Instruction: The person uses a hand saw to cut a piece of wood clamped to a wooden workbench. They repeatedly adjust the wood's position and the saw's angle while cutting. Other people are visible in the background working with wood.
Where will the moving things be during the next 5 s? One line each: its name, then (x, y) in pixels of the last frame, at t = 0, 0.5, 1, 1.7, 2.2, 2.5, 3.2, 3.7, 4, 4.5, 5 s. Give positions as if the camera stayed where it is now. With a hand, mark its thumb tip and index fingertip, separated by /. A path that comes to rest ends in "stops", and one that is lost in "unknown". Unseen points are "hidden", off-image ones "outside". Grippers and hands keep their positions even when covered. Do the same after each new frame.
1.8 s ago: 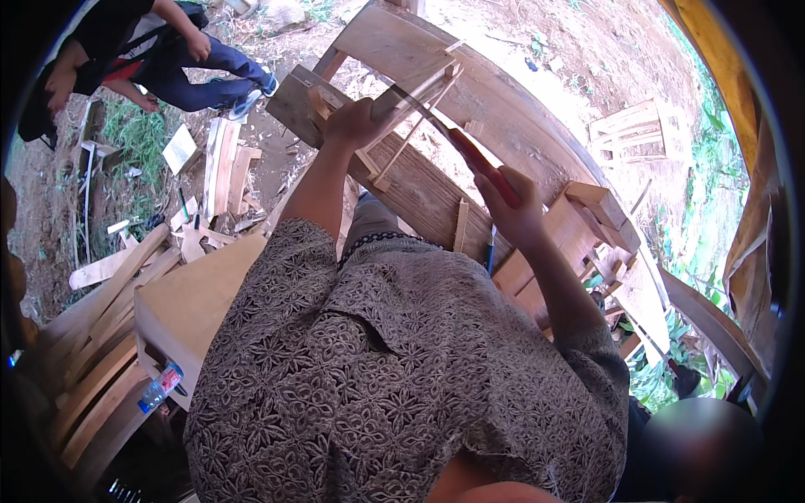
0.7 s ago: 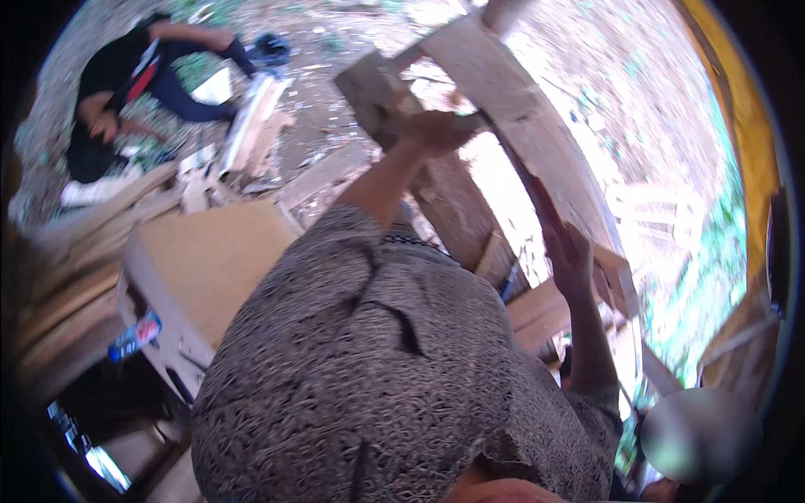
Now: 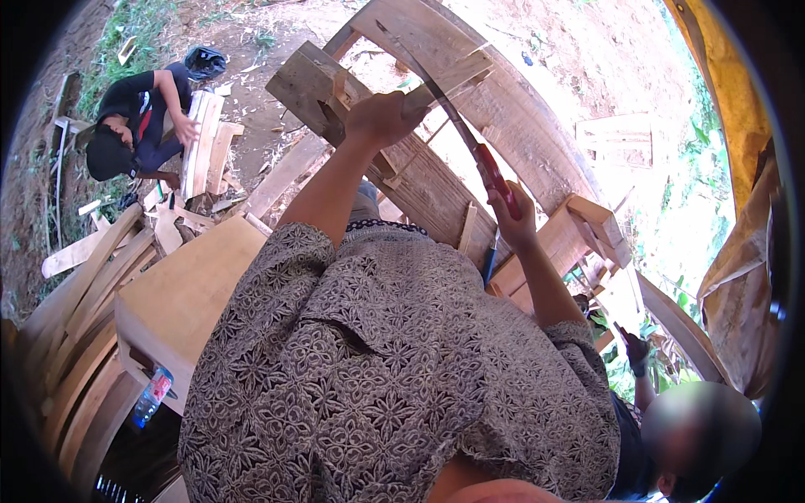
hand saw with red handle: (463, 130) (489, 134) (467, 136) (470, 135) (500, 160) (473, 109) (502, 155) (470, 134) (502, 166) (491, 138) (507, 156)
left hand: (425, 111)/(397, 106) (428, 119)/(398, 114) (422, 108)/(395, 103) (420, 110)/(392, 104) (416, 110)/(385, 105) (424, 115)/(394, 109) (421, 108)/(386, 103) (417, 108)/(387, 105) (413, 104)/(381, 102) (424, 112)/(393, 105) (423, 109)/(391, 104)
right hand: (491, 191)/(493, 195) (518, 187)/(532, 210) (494, 195)/(497, 198) (488, 186)/(496, 198) (523, 218)/(530, 234) (498, 152)/(498, 162) (529, 212)/(542, 230) (493, 188)/(493, 191) (530, 223)/(538, 235) (515, 182)/(515, 189) (534, 213)/(539, 222)

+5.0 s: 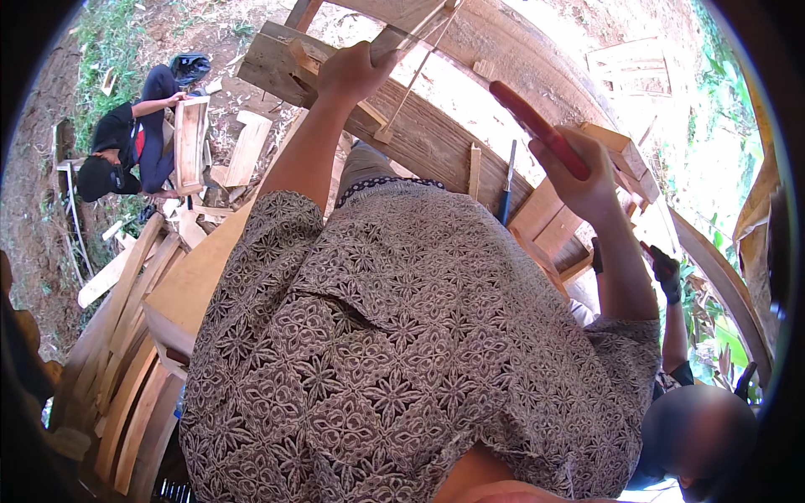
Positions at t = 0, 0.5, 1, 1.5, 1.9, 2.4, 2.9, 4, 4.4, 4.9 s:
hand saw with red handle: (491, 86) (475, 78) (501, 83) (468, 77) (475, 77) (476, 83) (522, 34) (434, 47) (464, 59) (451, 38)
small wooden frame assembly: (400, 53) (411, 54) (409, 54) (405, 48) (401, 54) (400, 48) (403, 46) (399, 46) (401, 45) (386, 36)
left hand: (396, 56)/(364, 58) (412, 56)/(385, 56) (410, 58)/(378, 56) (401, 49)/(374, 50) (399, 54)/(366, 54) (401, 47)/(371, 45) (401, 47)/(371, 51) (392, 43)/(363, 50) (392, 40)/(364, 45) (374, 18)/(347, 33)
right hand: (533, 147)/(543, 158) (502, 125)/(506, 126) (549, 147)/(566, 167) (502, 131)/(506, 134) (516, 140)/(533, 157) (512, 142)/(519, 151) (565, 103)/(566, 115) (477, 99)/(491, 111) (502, 109)/(511, 120) (496, 80)/(502, 95)

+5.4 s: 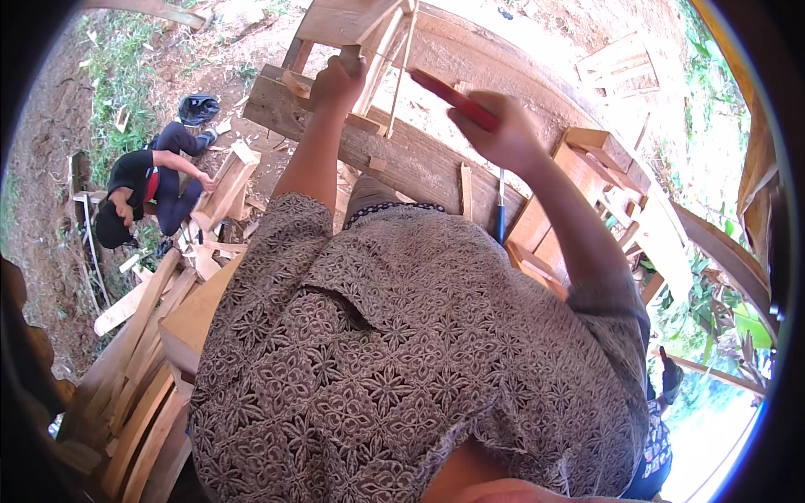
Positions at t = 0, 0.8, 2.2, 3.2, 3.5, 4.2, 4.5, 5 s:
hand saw with red handle: (415, 74) (519, 81) (424, 138) stops
small wooden frame assembly: (377, 68) (396, 65) (422, 114) (417, 112) (431, 111) (445, 123) (387, 112) (394, 109)
left hand: (364, 62)/(340, 69) (384, 78)/(361, 60) (410, 123)/(426, 105) (372, 194)/(368, 176) (355, 186)/(350, 171) (367, 188)/(370, 175) (370, 158)/(369, 158) (385, 106)/(387, 115)
right hand: (451, 113)/(462, 117) (543, 148)/(539, 159) (454, 90)/(462, 67) (476, 43)/(500, 51) (504, 49)/(524, 56) (519, 83)/(543, 83) (543, 108)/(561, 116) (403, 183)/(418, 167)

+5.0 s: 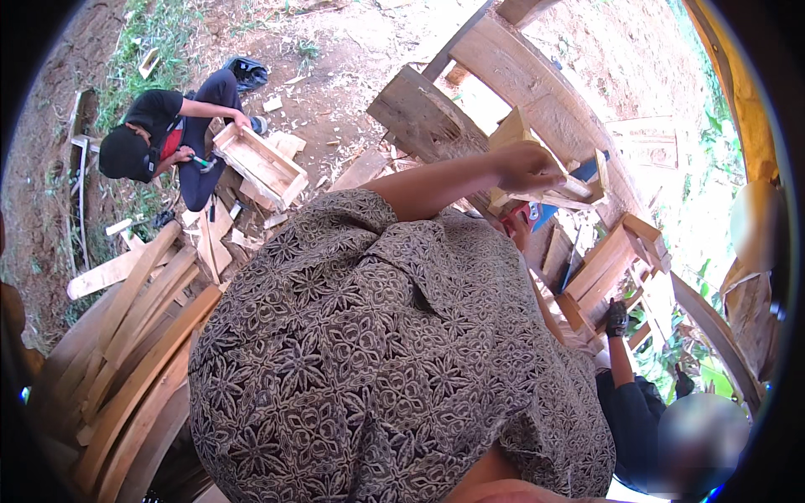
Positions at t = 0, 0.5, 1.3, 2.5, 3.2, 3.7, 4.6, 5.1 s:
small wooden frame assembly: (557, 184) (560, 185) (547, 141) (573, 142) (532, 156) (528, 161) (541, 156) (541, 153)
left hand: (557, 181)/(544, 182) (568, 156)/(553, 158) (473, 116)/(482, 140) (511, 102)/(524, 135) (495, 133)/(494, 160) (461, 205)/(464, 180) (452, 214)/(471, 179) (460, 204)/(460, 185)
right hand: (496, 225)/(509, 212) (488, 217)/(503, 205) (501, 233)/(515, 220) (591, 117)/(629, 135) (544, 127)/(577, 135) (545, 128)/(573, 134) (556, 120)/(570, 124) (571, 131)/(575, 129)

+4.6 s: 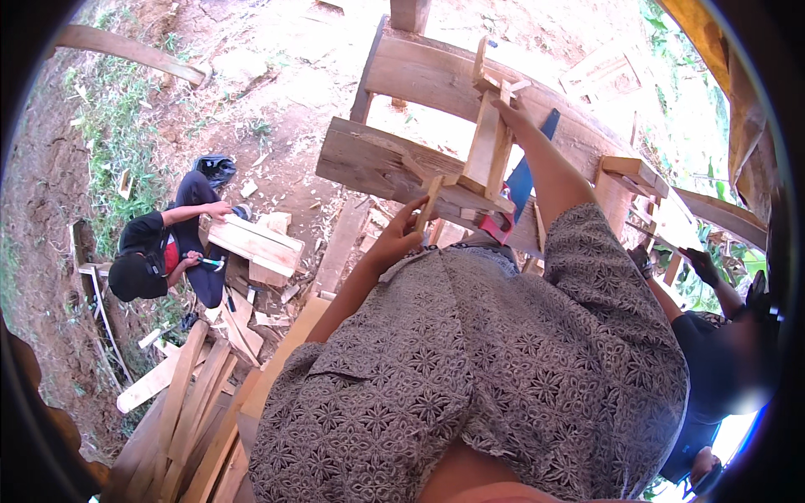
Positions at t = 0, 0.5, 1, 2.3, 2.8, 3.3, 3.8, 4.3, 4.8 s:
hand saw with red handle: (522, 182) (522, 182) (520, 184) (601, 197) (556, 174) (550, 182) (541, 146) (572, 205) (574, 147)
small wooden frame assembly: (488, 145) (484, 142) (501, 167) (489, 140) (499, 141) (496, 138) (500, 134) (495, 136) (493, 140)
left hand: (420, 239)/(426, 198) (424, 226)/(420, 208) (495, 187)/(474, 165) (488, 157)/(472, 156) (490, 154)/(473, 159) (482, 153)/(469, 159) stops
right hand: (492, 102)/(509, 98) (506, 105)/(513, 101) (491, 241)/(491, 218) (618, 231)/(611, 233) (566, 196)/(562, 207) (561, 217)/(553, 228) (540, 174)/(532, 187) (580, 243)/(576, 257) (555, 180)/(554, 193)

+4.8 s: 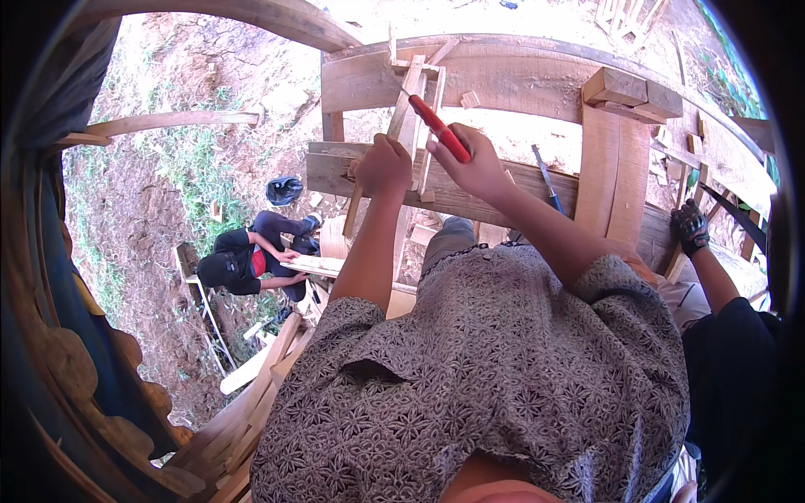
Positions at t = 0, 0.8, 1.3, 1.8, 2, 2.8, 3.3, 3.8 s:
hand saw with red handle: (415, 102) (442, 156) (472, 182) (449, 161) (454, 168) (409, 110) (398, 101) (452, 146)
left hand: (390, 139)/(387, 149) (391, 142)/(386, 150) (392, 142)/(387, 149) (390, 143)/(386, 150) (393, 144)/(388, 151) (393, 131)/(388, 141) (390, 125)/(387, 136) (401, 126)/(387, 136)
right hand: (430, 144)/(453, 157) (478, 205)/(486, 215) (506, 230)/(504, 229) (489, 210)/(487, 210) (493, 219)/(492, 220) (438, 147)/(444, 155) (431, 133)/(440, 145) (487, 195)/(485, 199)

